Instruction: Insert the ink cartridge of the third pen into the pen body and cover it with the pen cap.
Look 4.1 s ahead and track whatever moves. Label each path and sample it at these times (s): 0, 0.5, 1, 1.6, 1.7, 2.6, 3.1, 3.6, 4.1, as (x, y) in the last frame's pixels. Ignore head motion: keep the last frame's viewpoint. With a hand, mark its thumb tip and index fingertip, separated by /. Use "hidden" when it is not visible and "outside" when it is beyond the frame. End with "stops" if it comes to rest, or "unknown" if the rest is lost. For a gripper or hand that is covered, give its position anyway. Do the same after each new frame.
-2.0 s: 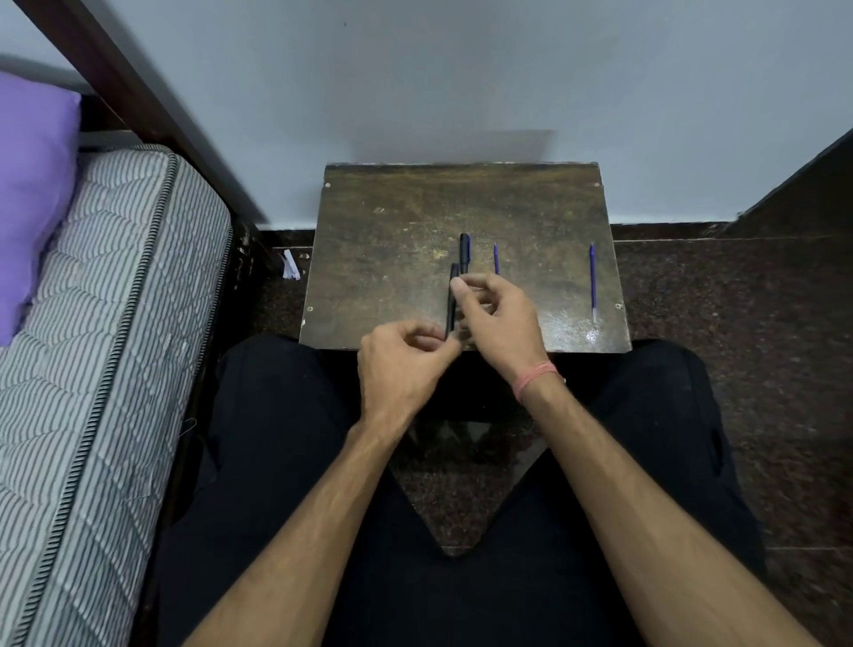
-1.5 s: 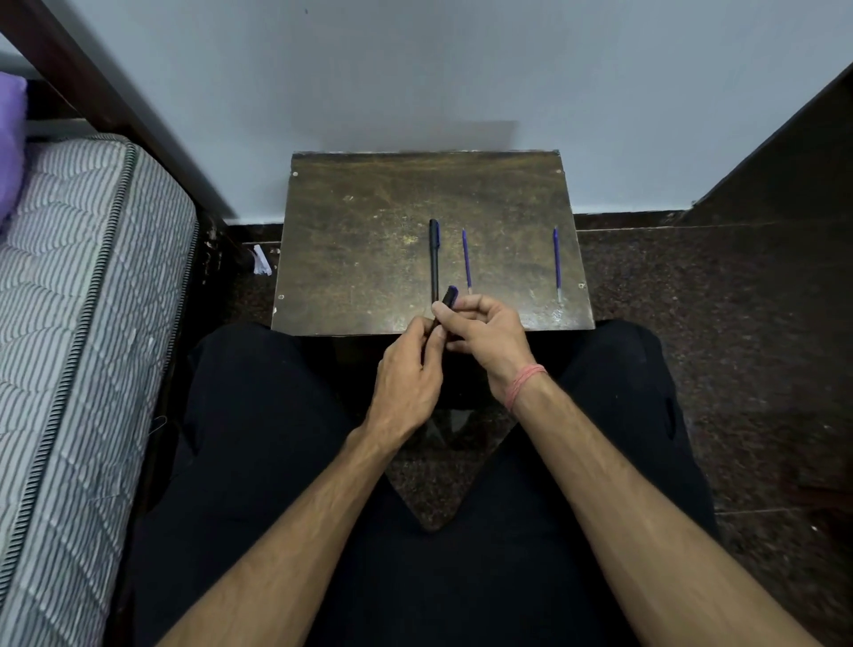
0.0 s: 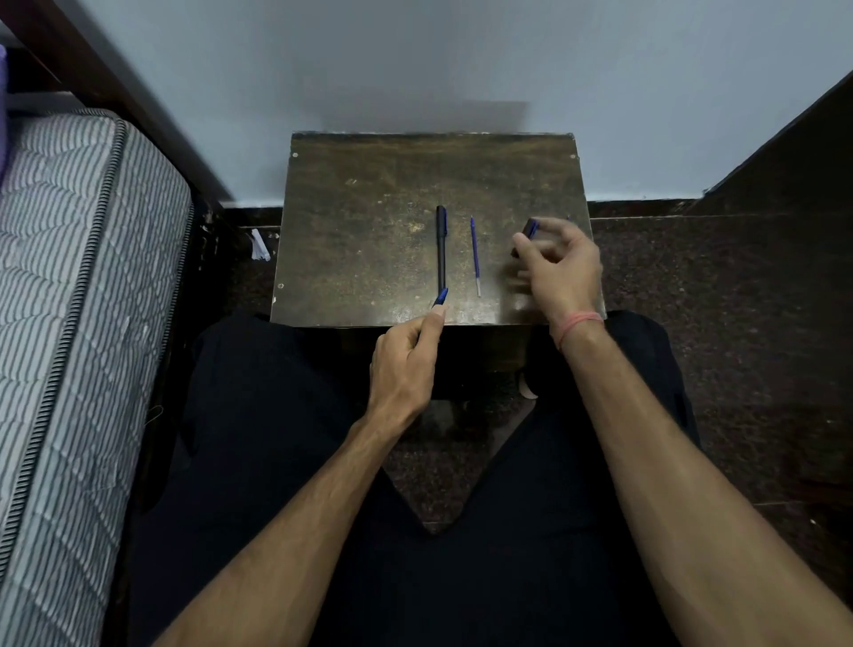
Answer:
black pen barrel: (435, 310) (430, 300) (431, 299) (444, 311) (447, 314) (440, 335) stops
black pen cap with blue clip: (526, 233) (513, 218) (524, 225) stops
black pen grip section with blue tip: (441, 296) (435, 288) (435, 288) (455, 296) (453, 302) (453, 279) (451, 278) (447, 279) (446, 284)
left hand: (441, 305)/(423, 361) (431, 302)/(423, 349) (431, 303)/(422, 349) (439, 312)/(448, 313) (449, 318)/(455, 313) (442, 308)/(461, 324) (441, 312)/(459, 312) (439, 311)/(452, 311) (441, 310)/(452, 307)
right hand: (520, 238)/(532, 227) (507, 221)/(522, 225) (508, 246)/(510, 249) (453, 285)/(453, 297) (453, 284)/(454, 292) (445, 289)/(439, 277) (451, 286)/(449, 278) (452, 281)/(443, 263) (445, 275)/(444, 263)

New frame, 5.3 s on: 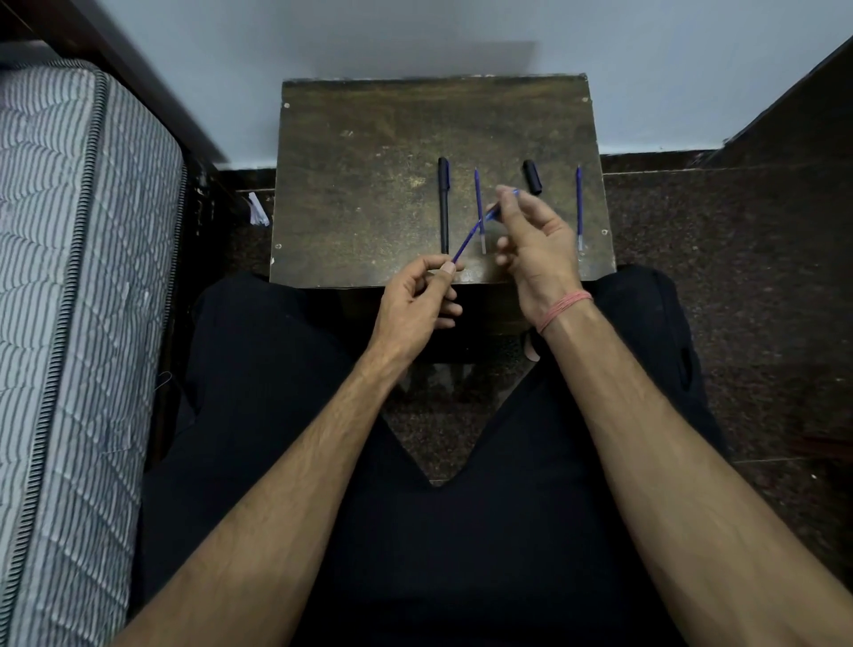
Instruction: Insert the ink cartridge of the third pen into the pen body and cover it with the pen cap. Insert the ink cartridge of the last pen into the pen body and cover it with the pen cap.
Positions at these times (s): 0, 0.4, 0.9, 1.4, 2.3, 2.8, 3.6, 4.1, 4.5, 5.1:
black pen grip section with blue tip: (494, 211) (545, 192) (535, 199) (537, 213) stops
blue ink cartridge: (467, 243) (468, 246) (469, 249) (466, 241) (501, 213) (542, 187) (591, 199) stops
left hand: (445, 268)/(456, 269) (449, 270)/(461, 270) (448, 274)/(458, 272) (445, 270)/(457, 272) (449, 271)/(458, 268) (471, 280)/(465, 267) (464, 278)/(459, 266) (466, 278)/(460, 266) (466, 278)/(459, 267) (459, 277)/(458, 264)
right hand: (505, 200)/(497, 199) (542, 192)/(553, 200) (529, 196)/(545, 207) (457, 236)/(465, 255) (477, 233)/(470, 244) (539, 207)/(532, 192) (588, 212)/(594, 210) stops

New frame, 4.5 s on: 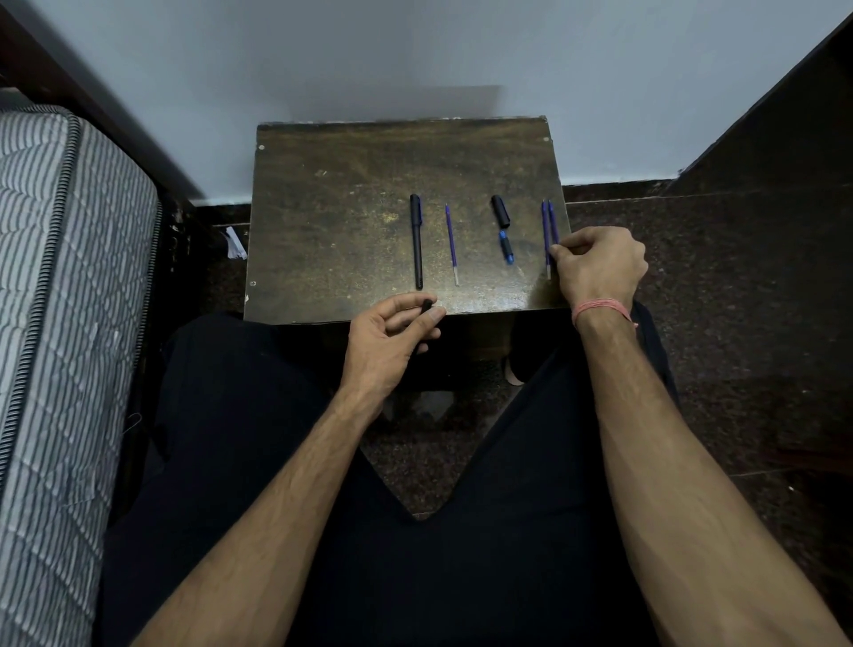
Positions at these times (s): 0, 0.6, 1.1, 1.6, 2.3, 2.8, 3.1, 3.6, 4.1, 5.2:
black pen barrel: (426, 306) (425, 304) (425, 301) (421, 300) (425, 303) (426, 317) (429, 321) (444, 327) (440, 319) (425, 325)
blue ink cartridge: (450, 243) (450, 243) (450, 243) (453, 235) (459, 264) (458, 274) (480, 284) (485, 291) (448, 291) (428, 313)
left hand: (440, 309)/(433, 299) (433, 309)/(431, 296) (432, 306)/(428, 295) (428, 304)/(417, 289) (432, 312)/(423, 294) (432, 325)/(427, 309) (433, 331)/(428, 313) (446, 338)/(443, 319) (440, 333)/(436, 313) (429, 329)/(424, 311)
right hand: (555, 245)/(560, 241) (556, 245)/(560, 242) (526, 243)/(528, 229) (454, 265)/(457, 262) (476, 278)/(483, 280) (472, 290)/(484, 299) (476, 283)/(468, 296) (473, 286)/(473, 266) (441, 303)/(443, 291) (492, 276)/(500, 241)

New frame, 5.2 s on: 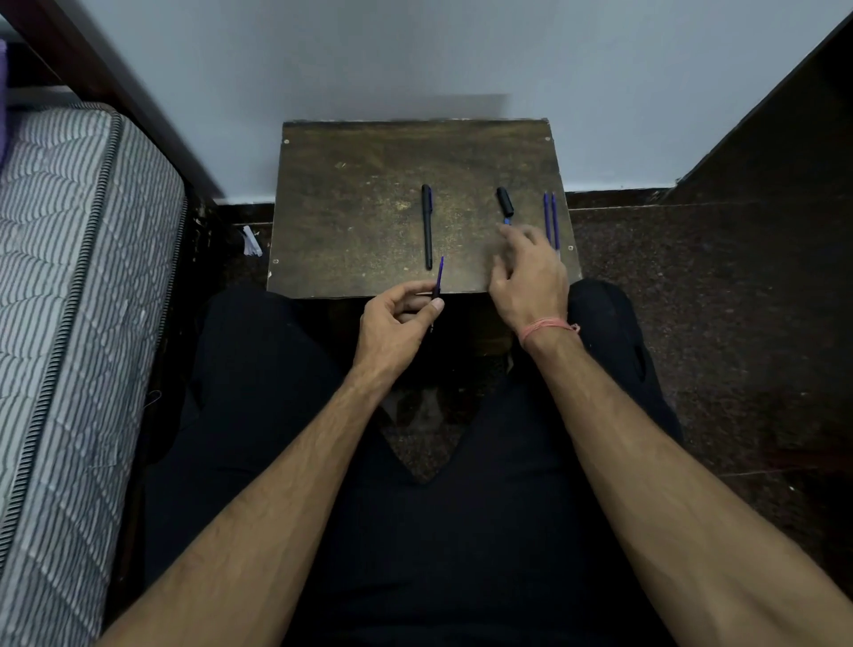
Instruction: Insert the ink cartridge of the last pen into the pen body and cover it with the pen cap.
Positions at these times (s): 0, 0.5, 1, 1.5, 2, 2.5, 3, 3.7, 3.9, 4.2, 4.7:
black pen grip section with blue tip: (508, 223) (495, 237) (482, 252) (473, 255) (470, 260) (447, 281) (445, 280) (444, 281) (444, 278) (441, 276) (449, 272)
blue ink cartridge: (440, 273) (440, 272) (454, 283) (456, 284) (454, 292) hidden hidden hidden hidden hidden hidden
left hand: (438, 303)/(433, 287) (435, 300)/(431, 284) (446, 312)/(446, 297) (448, 314)/(448, 298) (447, 315)/(445, 305) (438, 312)/(438, 300) (440, 311)/(436, 299) (442, 308)/(435, 294) (439, 309)/(432, 296) (439, 304)/(432, 292) (445, 302)/(438, 299)
right hand: (497, 256)/(504, 225) (502, 259)/(498, 260) (485, 253)/(477, 243) (477, 252)/(471, 249) (472, 253)/(469, 252) (447, 273)/(445, 273) (438, 280)/(440, 278) (440, 265)/(442, 265) (439, 276)/(442, 270) (443, 260)/(444, 260) (443, 270)/(445, 267)

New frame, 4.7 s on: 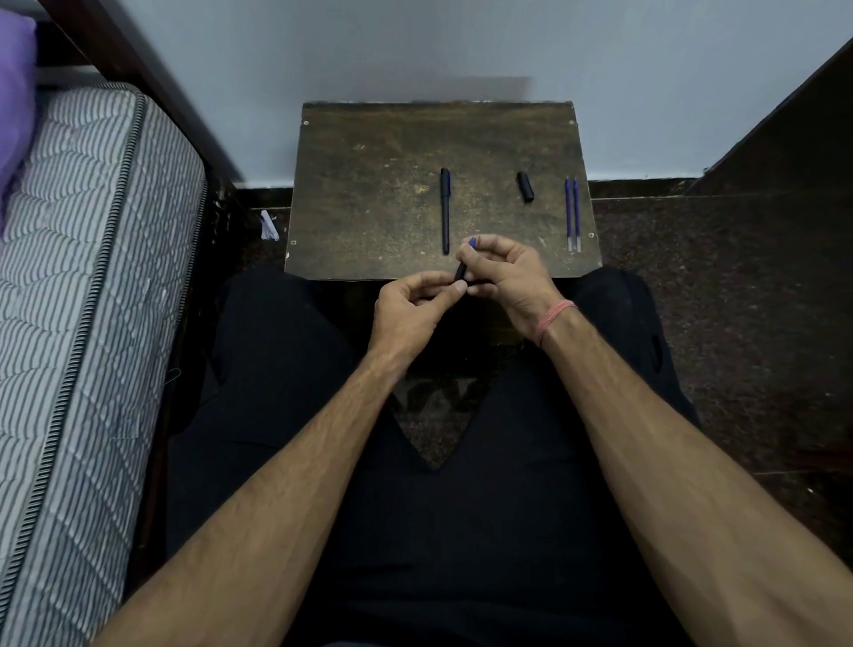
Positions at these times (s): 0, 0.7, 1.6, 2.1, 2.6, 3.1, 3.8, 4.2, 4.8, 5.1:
black pen barrel: (457, 282) (451, 279) (461, 288) (450, 269) (448, 271) (467, 287) (463, 288) (468, 289) (446, 244) (421, 221)
black pen cap with blue clip: (525, 187) (525, 187) (525, 187) (524, 189) (499, 224) (512, 237) (476, 256) (477, 251) (451, 206) (422, 177)
black pen grip section with blue tip: (467, 257) (467, 255) (469, 259) (456, 239) (453, 241) (478, 265) (469, 274) hidden hidden hidden
left hand: (461, 287)/(455, 283) (448, 280)/(459, 282) (464, 293)/(467, 291) (453, 278)/(458, 280) (451, 279)/(456, 280) (466, 297)/(470, 297) (462, 295)/(470, 299) (464, 297)/(477, 303) (452, 259)/(446, 255) (431, 213)/(418, 220)
right hand: (461, 254)/(463, 251) (473, 249)/(463, 244) (467, 245)/(460, 252) (517, 200)/(521, 175) (495, 234)/(486, 231) (514, 237)/(513, 224) (479, 256)/(474, 240) (473, 255)/(469, 241) (451, 247)/(445, 234) (453, 212)/(454, 196)

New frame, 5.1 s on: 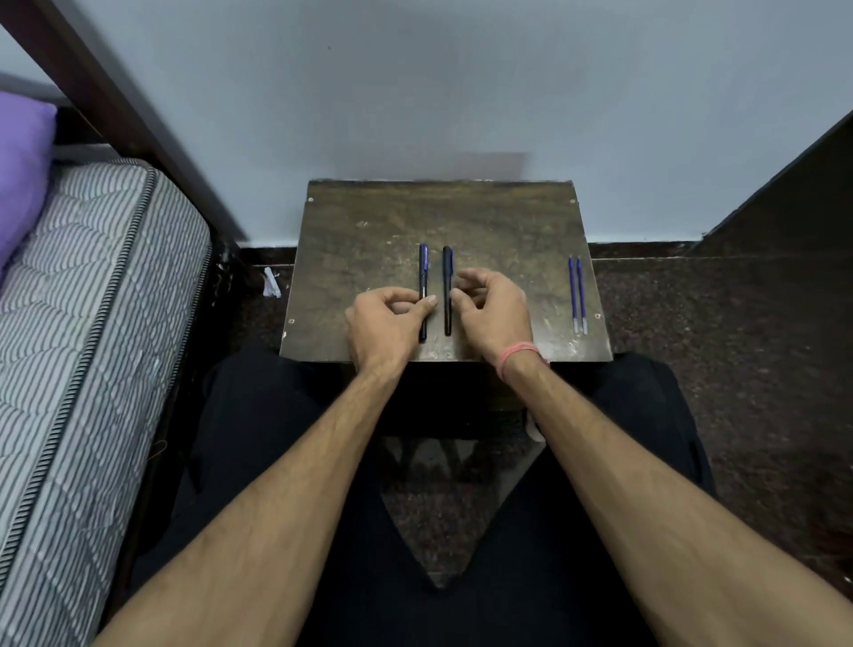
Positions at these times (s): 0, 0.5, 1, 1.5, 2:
blue ink cartridge: (581, 293) (581, 293) (578, 265) (511, 271) (487, 266)
blue ink cartridge: (573, 293) (573, 293) (571, 267) (508, 272) (483, 264)
left hand: (433, 294)/(420, 300) (439, 285)/(427, 300) (457, 296)/(425, 296) (452, 292)/(424, 292) (461, 292)/(426, 294)
right hand: (455, 292)/(457, 276) (449, 289)/(448, 277) (580, 269)/(584, 260) (508, 289)/(508, 276) (483, 277)/(492, 267)

